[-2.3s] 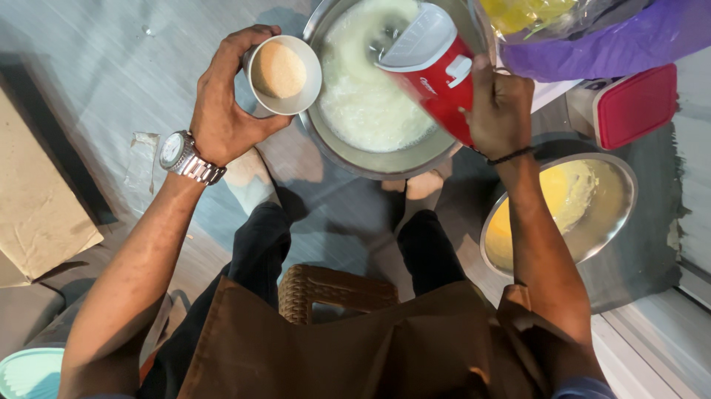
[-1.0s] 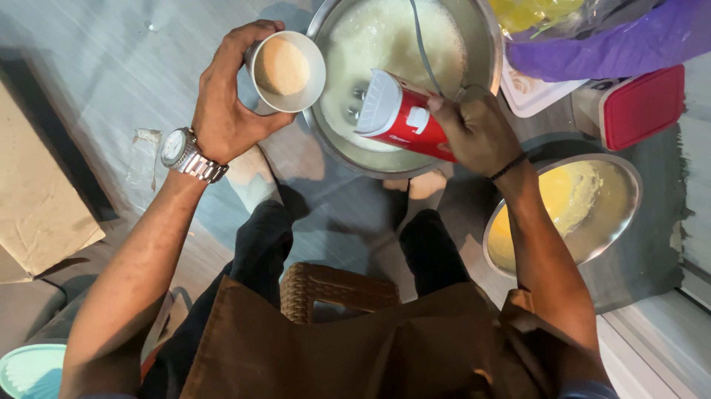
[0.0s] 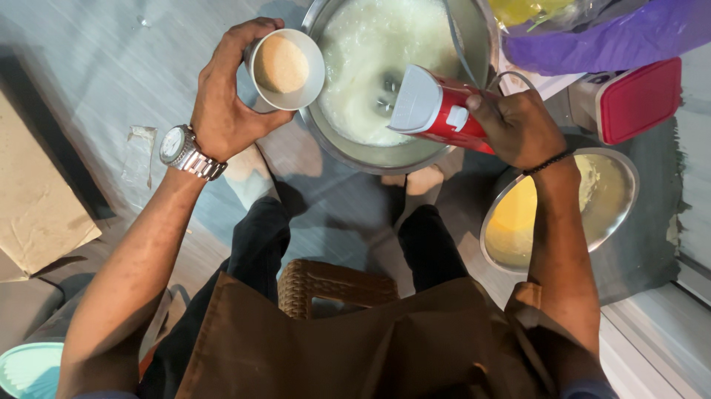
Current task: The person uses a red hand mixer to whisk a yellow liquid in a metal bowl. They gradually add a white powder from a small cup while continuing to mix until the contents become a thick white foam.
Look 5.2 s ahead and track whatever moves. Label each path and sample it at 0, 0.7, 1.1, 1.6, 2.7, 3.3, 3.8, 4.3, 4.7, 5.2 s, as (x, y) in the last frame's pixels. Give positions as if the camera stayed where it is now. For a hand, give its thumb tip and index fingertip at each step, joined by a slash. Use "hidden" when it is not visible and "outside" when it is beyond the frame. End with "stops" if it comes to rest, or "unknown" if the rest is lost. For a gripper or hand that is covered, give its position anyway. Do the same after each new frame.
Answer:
red hand mixer: (444, 112) (444, 107) (441, 100) (439, 84) (460, 81) (464, 87) (453, 85) (460, 85) (469, 86) (461, 87)
small white paper cup: (286, 70) (286, 68) (296, 80) (330, 61) (359, 56) (383, 97) (352, 112) (349, 59) (403, 74) (335, 117)
left hand: (293, 109)/(268, 34) (292, 108)/(268, 28) (299, 114)/(284, 36) (328, 102)/(325, 26) (351, 98)/outside (360, 97)/(417, 67) (327, 117)/(376, 79) (332, 49)/(366, 8) (378, 69)/(429, 33) (332, 132)/(365, 105)
right hand: (473, 102)/(500, 131) (471, 99)/(493, 128) (468, 89)/(485, 113) (470, 72)/(478, 100) (491, 53)/(497, 105) (496, 60)/(503, 110) (482, 55)/(488, 92) (489, 56)/(489, 102) (501, 55)/(499, 108) (493, 56)/(492, 106)

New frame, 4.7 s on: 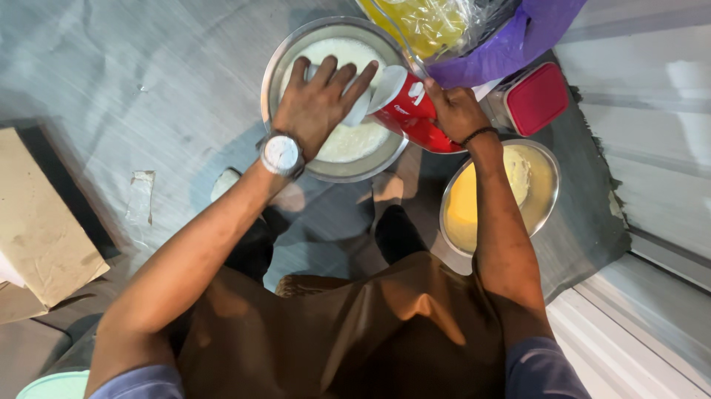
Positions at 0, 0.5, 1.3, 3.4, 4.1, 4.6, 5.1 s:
red hand mixer: (411, 106) (405, 108) (380, 116) (349, 127) (360, 120) (368, 115) (355, 107)
small white paper cup: (351, 102) (304, 144) (288, 87) hidden hidden hidden hidden
left hand: (332, 101)/(365, 69) (303, 157)/(327, 131) (294, 121)/(285, 50) unknown
right hand: (429, 79)/(440, 121) (423, 81)/(434, 120) (387, 94)/(413, 124) (342, 108)/(349, 112) (346, 123)/(351, 112) (374, 90)/(388, 117) (373, 88)/(388, 120)

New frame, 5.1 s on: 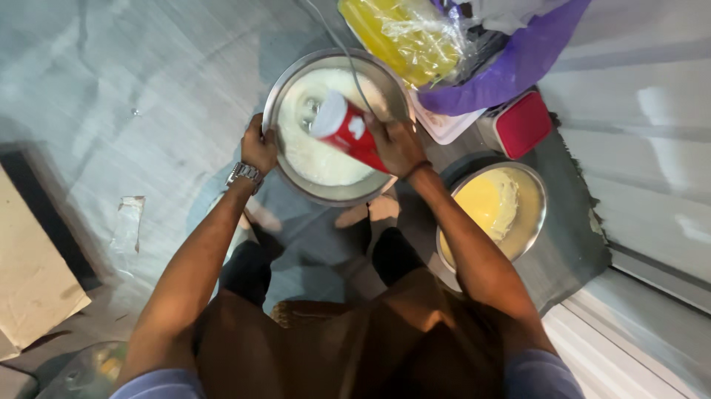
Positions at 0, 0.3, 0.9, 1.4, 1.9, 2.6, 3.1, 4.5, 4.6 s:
red hand mixer: (350, 131) (399, 138) (387, 144) (360, 142) (379, 145) (382, 127) (387, 145) stops
left hand: (274, 119)/(273, 103) (267, 121)/(276, 103) (270, 115)/(270, 95) (276, 113)/(262, 82) (360, 165)/(386, 107) (372, 149)/(371, 114) (370, 167)/(383, 135) (400, 177)/(399, 141) (400, 174)/(400, 141)
right hand: (368, 113)/(382, 144) (416, 120)/(431, 151) (401, 126)/(416, 153) (369, 133)/(382, 147) (375, 134)/(382, 143) (357, 178)/(364, 160) (343, 158)/(360, 108) (348, 150)/(363, 112) (342, 152)/(359, 111)

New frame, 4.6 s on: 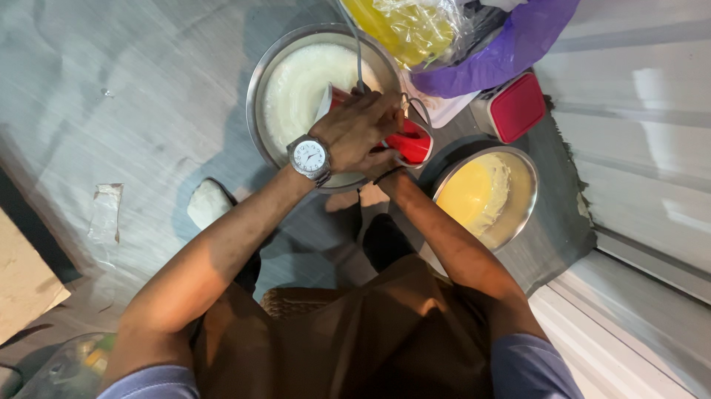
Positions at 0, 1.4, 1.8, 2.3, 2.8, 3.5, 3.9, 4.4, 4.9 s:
red hand mixer: (380, 126) (373, 116) (360, 105) (388, 124) (366, 111) (363, 104) (399, 113) (375, 135) (374, 103)
left hand: (392, 159)/(392, 125) (324, 74)/(312, 54) (245, 102)/(251, 91) (254, 105)/(259, 90) stops
right hand: (332, 135)/(349, 92) (329, 136)/(364, 89) (318, 132)/(335, 114) (348, 147)/(377, 109) (324, 139)/(343, 98) (326, 136)/(342, 115) (357, 138)/(384, 107) (341, 156)/(364, 104) (349, 134)/(355, 111)

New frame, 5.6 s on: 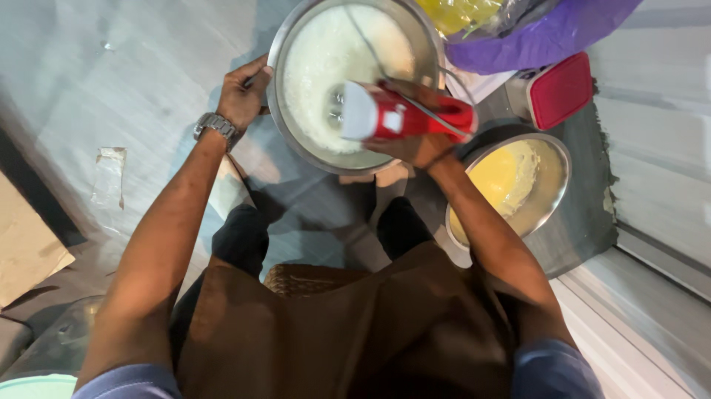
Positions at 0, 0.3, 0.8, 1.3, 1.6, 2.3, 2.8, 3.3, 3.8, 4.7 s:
red hand mixer: (402, 114) (377, 80) (431, 102) (425, 93) (426, 97) (428, 106) (381, 92) (440, 105) (385, 79) (390, 106)
right hand: (365, 146)/(381, 89) (333, 114)/(358, 86) (386, 123)/(410, 86) (381, 122)/(409, 85) (383, 123)/(416, 74) (387, 133)/(411, 76) (343, 125)/(358, 84) (399, 134)/(424, 77) (349, 115)/(369, 77) (356, 132)/(383, 71)

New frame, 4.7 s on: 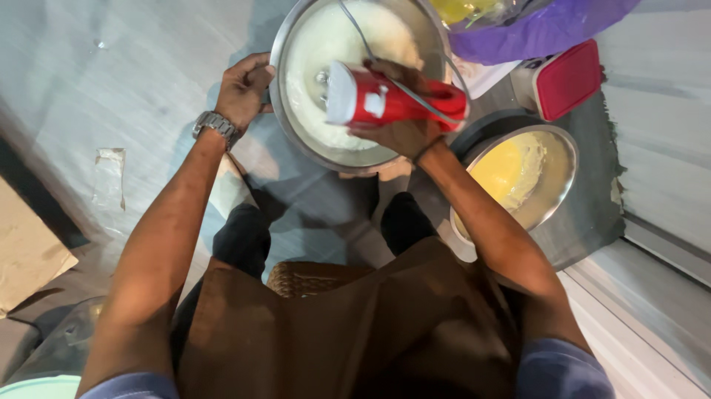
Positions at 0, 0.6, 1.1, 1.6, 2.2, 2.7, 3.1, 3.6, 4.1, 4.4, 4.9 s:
red hand mixer: (391, 100) (401, 55) (451, 85) (404, 112) (390, 75) (439, 63) (408, 108) (386, 88) (421, 60) (405, 118) (410, 98)
right hand: (357, 127)/(383, 64) (362, 102)/(376, 77) (400, 111)/(430, 72) (368, 145)/(384, 89) (354, 110)/(383, 89) (391, 98)/(416, 74) (373, 143)/(388, 88) (350, 118)/(372, 58) (376, 99)/(401, 79) (371, 153)/(380, 99) (372, 137)/(389, 92)

